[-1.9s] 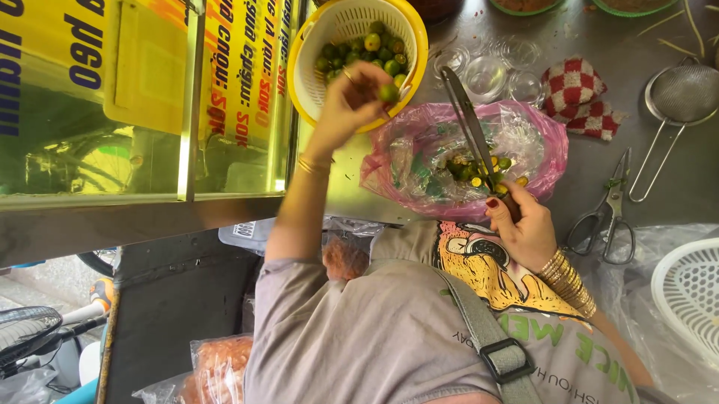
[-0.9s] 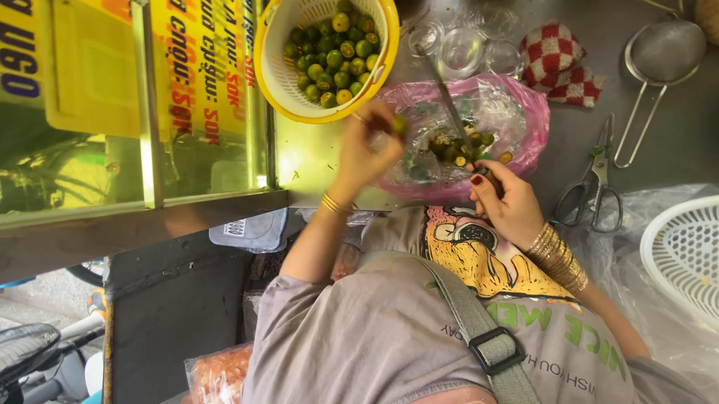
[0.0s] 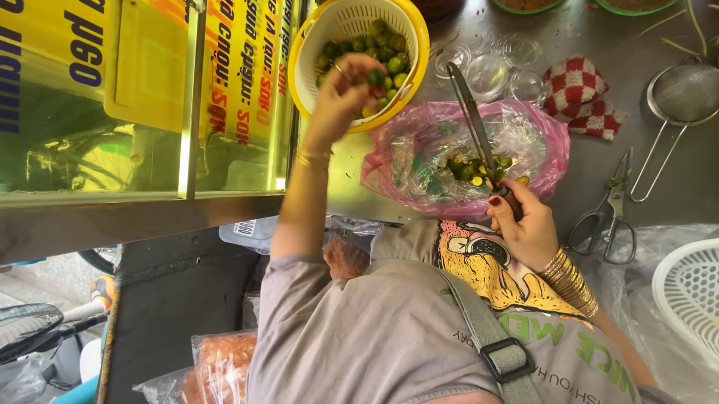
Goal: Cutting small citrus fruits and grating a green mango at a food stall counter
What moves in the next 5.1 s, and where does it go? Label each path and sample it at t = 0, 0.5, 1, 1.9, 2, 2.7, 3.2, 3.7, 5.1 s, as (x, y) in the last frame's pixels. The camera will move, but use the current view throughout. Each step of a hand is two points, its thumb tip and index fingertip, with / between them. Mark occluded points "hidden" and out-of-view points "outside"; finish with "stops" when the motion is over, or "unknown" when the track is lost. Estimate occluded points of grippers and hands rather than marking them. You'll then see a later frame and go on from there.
slotted peeler knife with wooden handle: (479, 136) (461, 145) (470, 140) (469, 143) (469, 142) (477, 136) (464, 144) (476, 136) (459, 145)
small green citrus fruit: (376, 79) (461, 151) (440, 147) hidden hidden hidden hidden hidden hidden
small green citrus fruit: hidden hidden hidden hidden hidden (452, 144) (461, 161) (330, 72) hidden
left hand: (371, 90)/(375, 72) (463, 164)/(448, 145) (440, 159)/(433, 142) (377, 88)/(376, 74) (366, 90)/(375, 80) (444, 156)/(446, 130) (467, 175)/(456, 156) (333, 85)/(333, 63) (458, 158)/(444, 142)
right hand: (495, 201)/(498, 179) (481, 206)/(494, 184) (488, 200)/(485, 189) (488, 203)/(488, 184) (490, 204)/(491, 184) (490, 204)/(495, 187) (479, 202)/(488, 185) (492, 198)/(492, 182) (478, 205)/(491, 185)

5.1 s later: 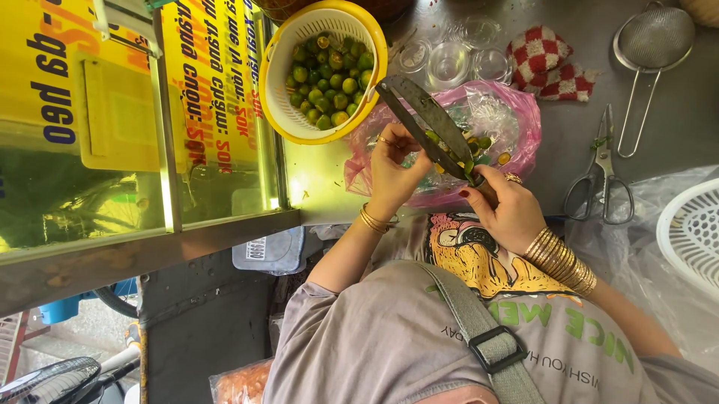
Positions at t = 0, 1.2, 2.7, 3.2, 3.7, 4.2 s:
slotted peeler knife with wooden handle: (436, 136) (452, 127) (443, 125) (448, 125) (447, 127) (442, 127)
left hand: (435, 149)/(419, 137) (337, 78)/(323, 60) (418, 158)/(407, 140) (311, 76)/(326, 56) (332, 102)/(336, 90) (317, 104)/(316, 71)

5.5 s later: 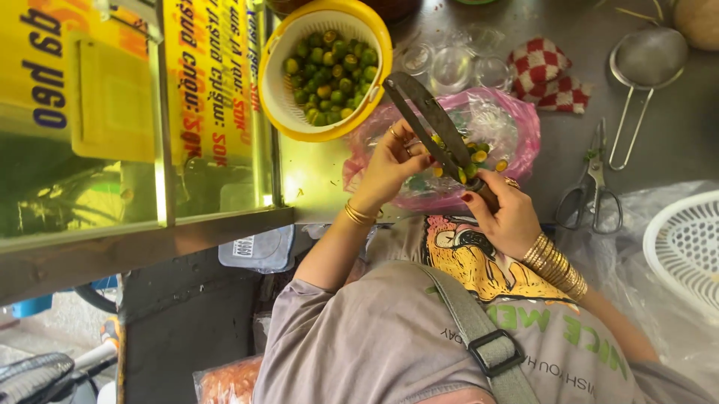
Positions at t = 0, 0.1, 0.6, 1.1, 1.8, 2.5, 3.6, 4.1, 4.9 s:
small green citrus fruit: (438, 143) (442, 144) (448, 168) (362, 112) hidden hidden hidden hidden hidden
left hand: (435, 159)/(427, 134) (443, 160)/(430, 138) (455, 182)/(446, 162) (362, 123)/(357, 106) (341, 99)/(327, 82) (371, 116)/(378, 90) (315, 84)/(305, 71) (319, 91)/(322, 78) (336, 95)/(337, 75)

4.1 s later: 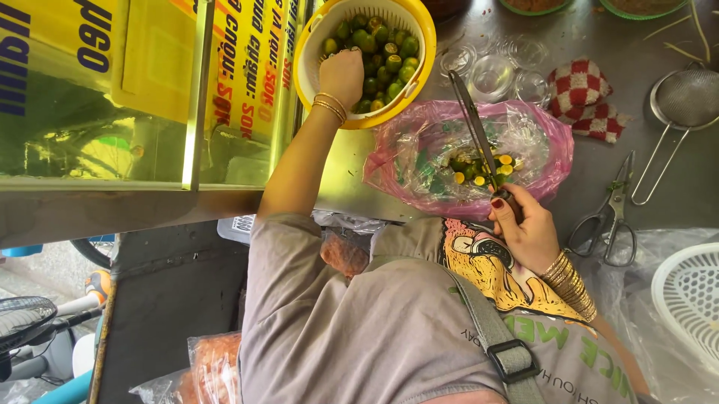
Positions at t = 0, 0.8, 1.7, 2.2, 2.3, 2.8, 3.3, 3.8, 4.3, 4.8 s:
left hand: (351, 76)/(356, 63) (371, 83)/(374, 63) (471, 175)/(469, 152) (468, 171)/(460, 146) (472, 185)/(469, 162) (341, 91)/(343, 75) (360, 55)/(354, 42) (350, 56)/(367, 21) (352, 49)/(358, 29) (462, 160)/(456, 139)
right hand: (497, 203)/(497, 184) (495, 200)/(494, 183) (488, 198)/(498, 181) (482, 203)/(496, 182) (483, 196)/(493, 177) (497, 196)/(488, 182) (500, 198)/(494, 184) (497, 200)/(491, 184) (499, 200)/(498, 181) (483, 198)/(495, 178)

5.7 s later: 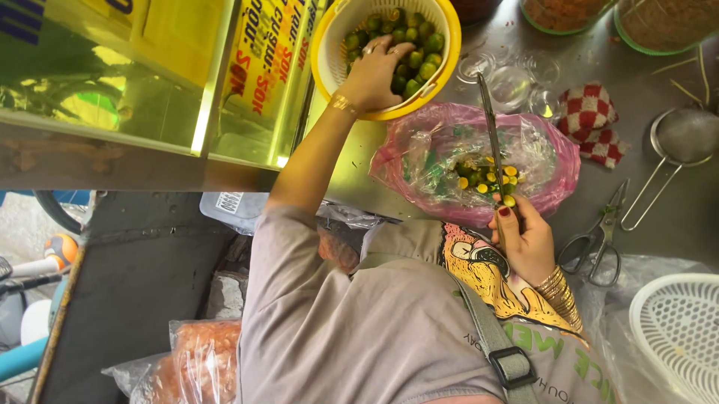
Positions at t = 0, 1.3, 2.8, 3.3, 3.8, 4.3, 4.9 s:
left hand: (399, 99)/(412, 45) (416, 63)/(419, 43) (480, 198)/(484, 175) (405, 78)/(397, 65) (443, 121)/(452, 97) (405, 90)/(407, 77) (404, 76)/(418, 66)

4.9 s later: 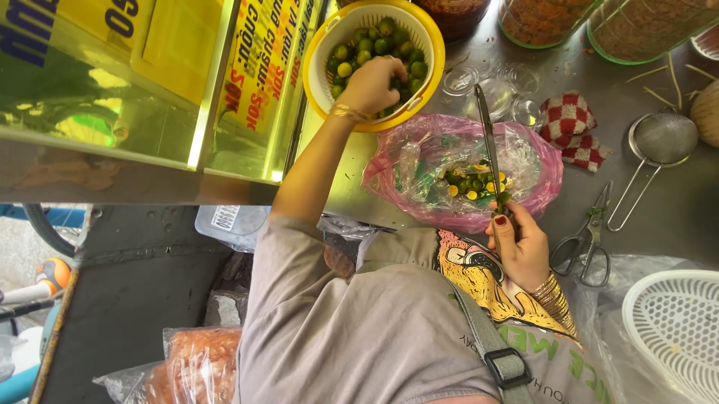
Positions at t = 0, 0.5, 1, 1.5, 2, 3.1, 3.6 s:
slotted peeler knife with wooden handle: (491, 151) (471, 154) (468, 161) (482, 148) (515, 143) (319, 191) (313, 117)
small green citrus fruit: hidden (464, 157) (468, 183) (384, 109) hidden hidden hidden
left hand: (393, 90)/(406, 81) (458, 169)/(460, 143) (468, 174)/(458, 156) (395, 109)/(389, 92) (472, 200)/(502, 191) (342, 251)/(322, 226) (327, 148)/(306, 129)
right hand: (498, 216)/(492, 203) (487, 216)/(492, 198) (481, 217)/(487, 201) (492, 208)/(489, 198) (521, 206)/(543, 182) (471, 210)/(468, 184) (492, 214)/(491, 193)

